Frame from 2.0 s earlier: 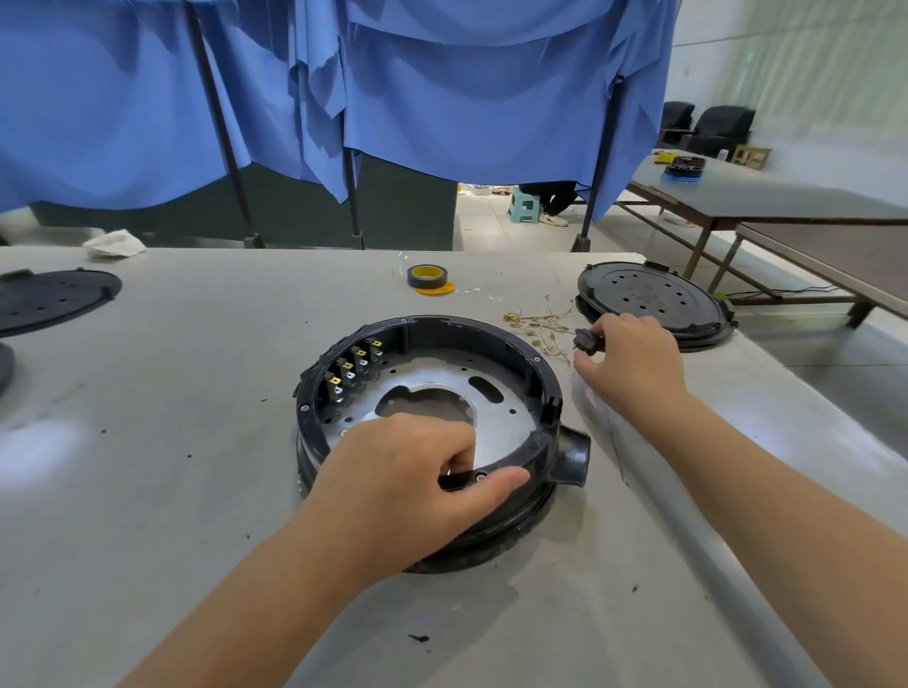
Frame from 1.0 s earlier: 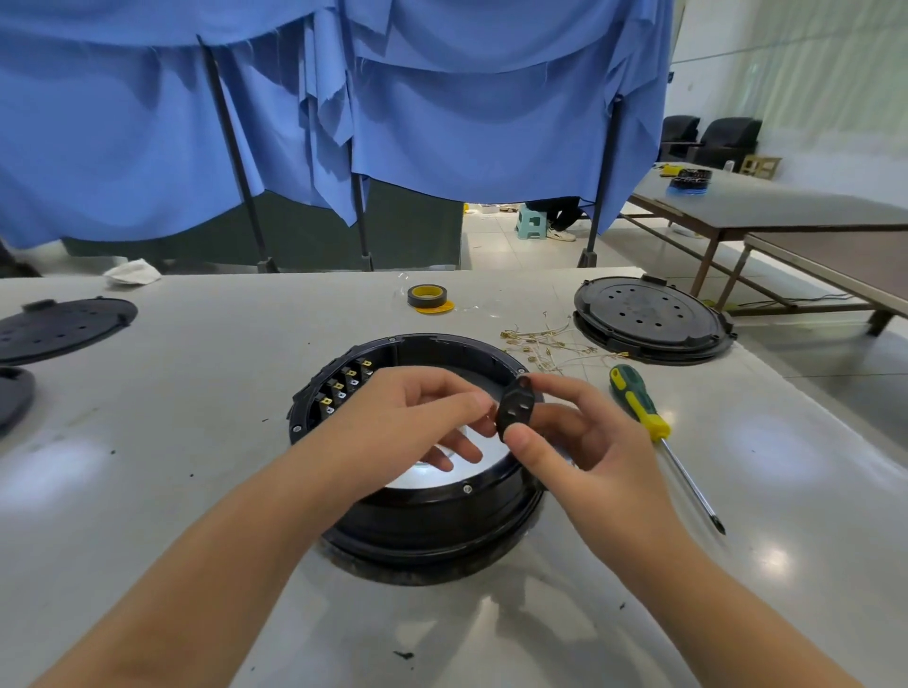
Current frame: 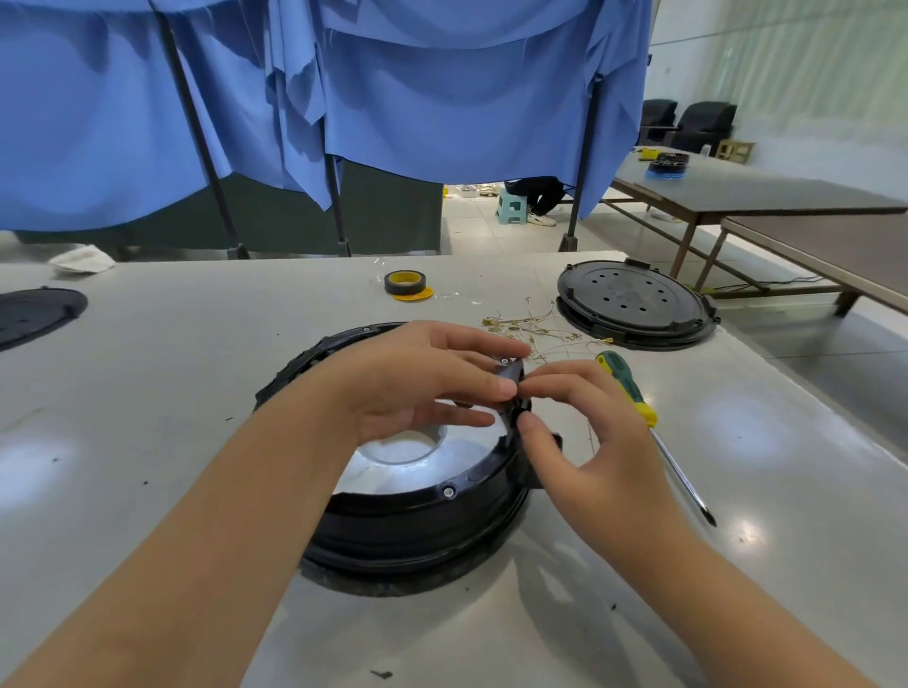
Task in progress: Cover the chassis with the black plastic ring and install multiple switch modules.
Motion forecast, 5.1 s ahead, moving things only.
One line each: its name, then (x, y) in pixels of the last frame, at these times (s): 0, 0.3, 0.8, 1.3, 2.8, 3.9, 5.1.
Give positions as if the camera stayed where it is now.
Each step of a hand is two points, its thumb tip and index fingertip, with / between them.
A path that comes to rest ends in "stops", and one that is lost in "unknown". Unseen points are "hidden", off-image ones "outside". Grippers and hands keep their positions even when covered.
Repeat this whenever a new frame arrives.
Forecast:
small black socket module: (509, 379) (516, 392) (512, 403) (511, 399) (508, 398) (506, 420) (507, 418)
left hand: (512, 395)/(535, 361) (515, 404)/(535, 369) (507, 415)/(522, 381) (506, 421)/(525, 386) (507, 420)/(528, 387) (514, 404)/(508, 410) (510, 406)/(502, 422)
right hand: (523, 414)/(511, 395) (536, 410)/(515, 409) (539, 415)/(519, 409) (519, 412)/(522, 393) (515, 415)/(506, 410) (542, 407)/(527, 386) (510, 379)/(506, 402)

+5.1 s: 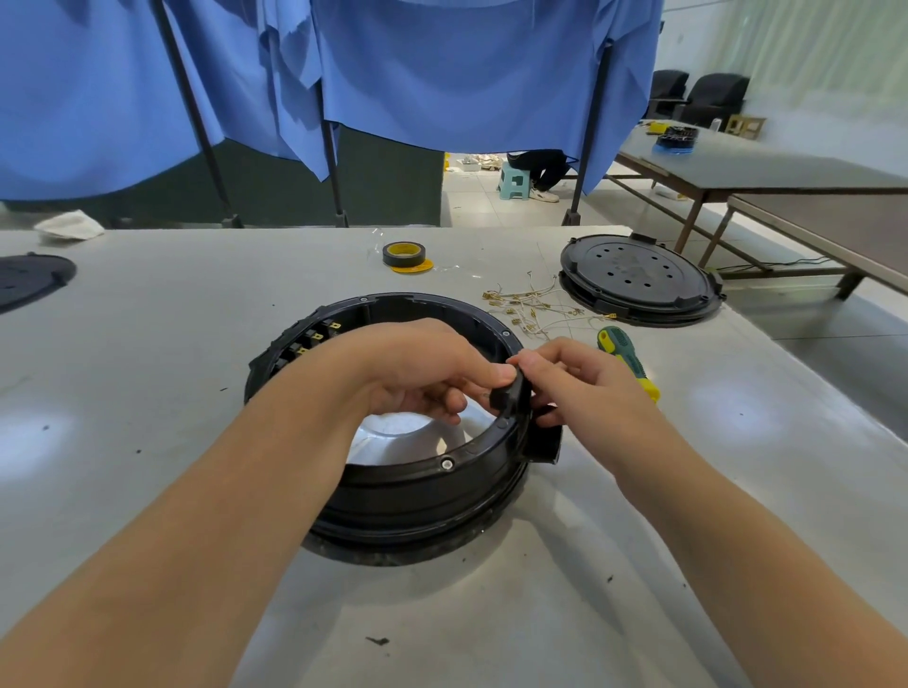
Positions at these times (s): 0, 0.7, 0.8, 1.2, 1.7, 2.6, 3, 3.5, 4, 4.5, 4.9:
small black socket module: (508, 392) (506, 392) (505, 391) (506, 393) (506, 391) (504, 389) (501, 362) (505, 384) stops
left hand: (511, 379)/(503, 395) (510, 381)/(510, 389) (510, 382)/(513, 392) (507, 383)/(514, 403) (510, 380)/(517, 392) (514, 359)/(510, 391) (506, 329)/(505, 378) (517, 352)/(509, 399) stops
right hand: (512, 351)/(508, 375) (505, 349)/(501, 338) (503, 351)/(505, 339) (508, 353)/(515, 342) (507, 345)/(512, 336) (527, 335)/(501, 346) (527, 338)/(499, 349) (526, 342)/(501, 343) (524, 340)/(502, 342) (524, 341)/(501, 342) (515, 343)/(504, 344)

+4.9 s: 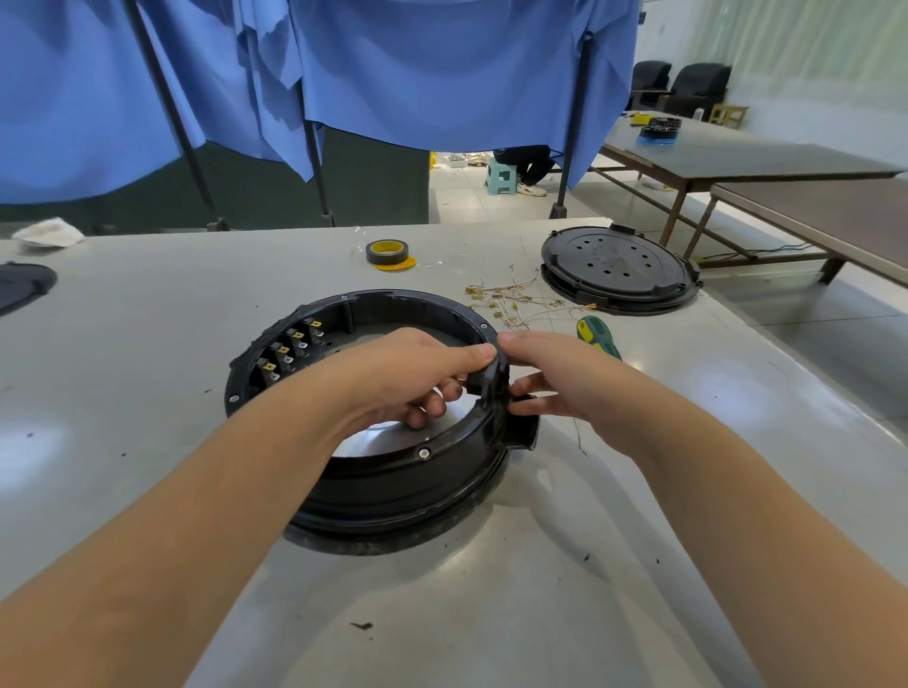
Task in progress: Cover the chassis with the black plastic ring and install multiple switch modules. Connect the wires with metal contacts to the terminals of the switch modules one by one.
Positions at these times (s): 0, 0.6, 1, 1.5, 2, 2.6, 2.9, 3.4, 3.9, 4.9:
round chassis with black plastic ring: (369, 414) (369, 415) (370, 415) (370, 415) (371, 414) (373, 416) (375, 416) (374, 415) (373, 415) (444, 398)
small black socket module: (482, 377) (484, 380) (481, 388) (481, 385) (482, 388) (482, 396) (483, 398) (482, 400) (483, 400) (541, 356)
left hand: (496, 348)/(475, 385) (498, 343)/(489, 385) (501, 350)/(489, 385) (501, 357)/(482, 383) (502, 361)/(474, 391) (479, 376)/(476, 384) (479, 378)/(478, 385) (482, 378)/(483, 394) (477, 384)/(492, 380) (318, 345)/(320, 311)
right hand: (493, 335)/(484, 336) (472, 347)/(467, 346) (465, 378)/(470, 350) (483, 344)/(475, 353) (487, 365)/(484, 345) (474, 382)/(466, 346) (477, 387)/(467, 342) (477, 385)/(470, 345) (484, 389)/(472, 343) (538, 330)/(519, 307)

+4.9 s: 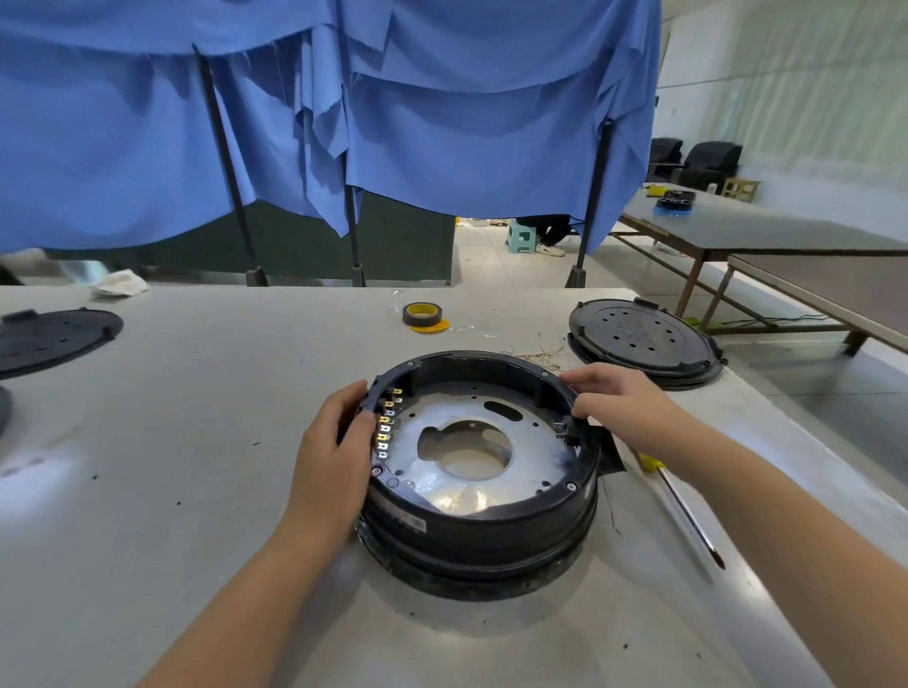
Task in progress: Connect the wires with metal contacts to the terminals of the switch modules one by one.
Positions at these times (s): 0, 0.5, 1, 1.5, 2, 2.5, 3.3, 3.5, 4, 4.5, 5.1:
round chassis with black plastic ring: (480, 465) (480, 465) (481, 465) (484, 470) (491, 483) (482, 487) (491, 488) stops
white wire harness with brass contacts: (533, 357) (533, 357) (532, 355) (549, 315) (509, 298) (440, 406) (430, 429) (430, 428) (436, 435) (439, 434) (435, 472)
left hand: (365, 408)/(369, 375) (362, 414)/(378, 385) (362, 415)/(379, 384) (364, 421)/(377, 389) (373, 428)/(381, 401) (374, 392)/(409, 428) (427, 420)/(440, 430) (428, 426)/(423, 408) (431, 428)/(435, 407) (445, 441)/(438, 422) (384, 427)/(392, 396)
right hand: (571, 403)/(553, 380) (543, 376)/(537, 373) (549, 362)/(552, 374) (568, 296)/(570, 312) (536, 283)/(539, 296) (462, 412)/(472, 420) (454, 404)/(449, 415) (458, 398)/(453, 415) (464, 396)/(463, 418) (448, 388)/(439, 404) (420, 433)/(425, 429)

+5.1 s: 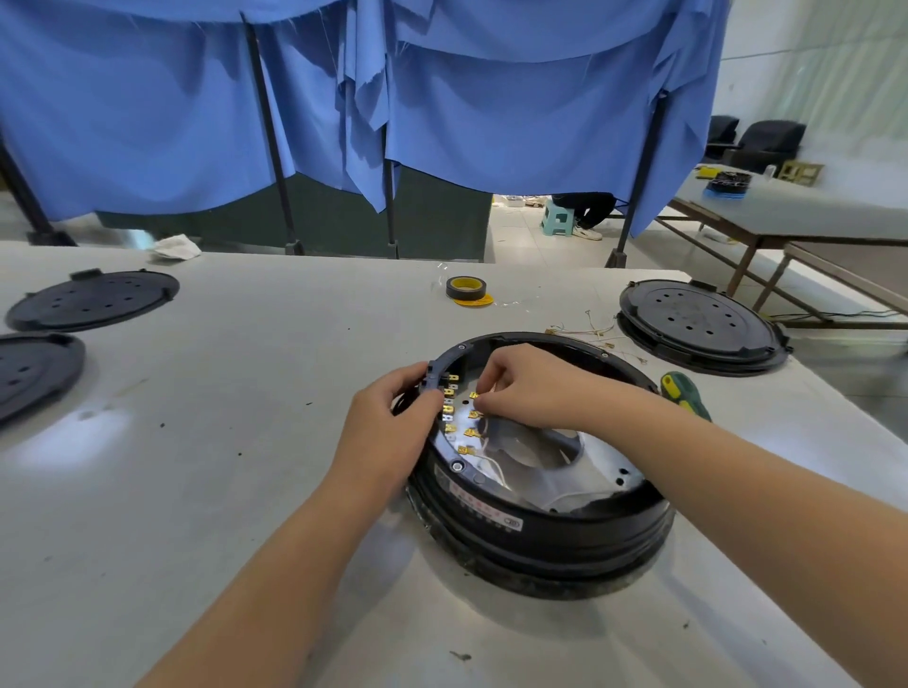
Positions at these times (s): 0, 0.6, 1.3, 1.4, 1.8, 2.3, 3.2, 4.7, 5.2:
round chassis with black plastic ring: (545, 457) (553, 491) (553, 491) (552, 491) (552, 491) (550, 492) (551, 492) (559, 487) (560, 487)
white wire harness with brass contacts: (485, 441) (491, 466) (492, 467) (491, 467) (491, 468) (487, 467) (486, 462) (469, 459) (470, 459)
left hand: (437, 393)/(446, 362) (441, 407)/(445, 380) (446, 387)/(437, 389) (443, 388)/(438, 390) (442, 386)/(439, 386) (440, 388)/(441, 388) (442, 387)/(432, 406) stops
right hand: (471, 401)/(476, 398) (466, 417)/(470, 415) (468, 410)/(466, 411) (466, 410)/(466, 412) (465, 408)/(468, 413) (459, 409)/(464, 417) (485, 407)/(494, 416) (459, 470)/(473, 484) (459, 472)/(473, 484)

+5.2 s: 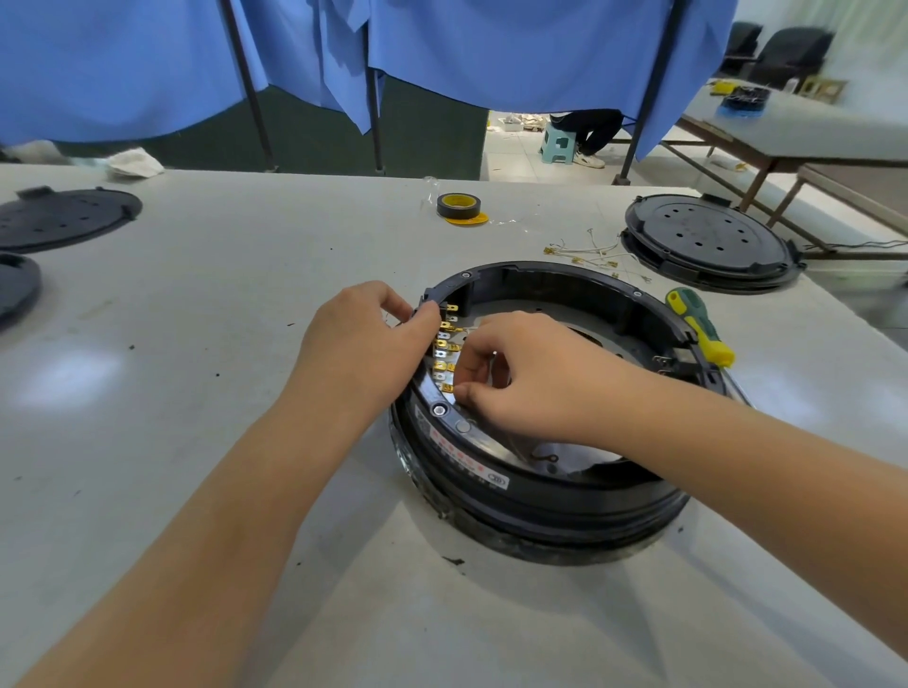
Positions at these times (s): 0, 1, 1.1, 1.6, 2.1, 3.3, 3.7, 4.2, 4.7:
white wire harness with brass contacts: (463, 373) (455, 373) (455, 372) (451, 373) (473, 385) stops
right hand: (451, 387)/(466, 398) (447, 378)/(463, 388) (446, 376)/(464, 386) (436, 381)/(459, 391) (457, 366)/(469, 385) (457, 376)/(461, 382) (454, 374)/(458, 382) (447, 370)/(466, 377) (445, 370)/(465, 377)

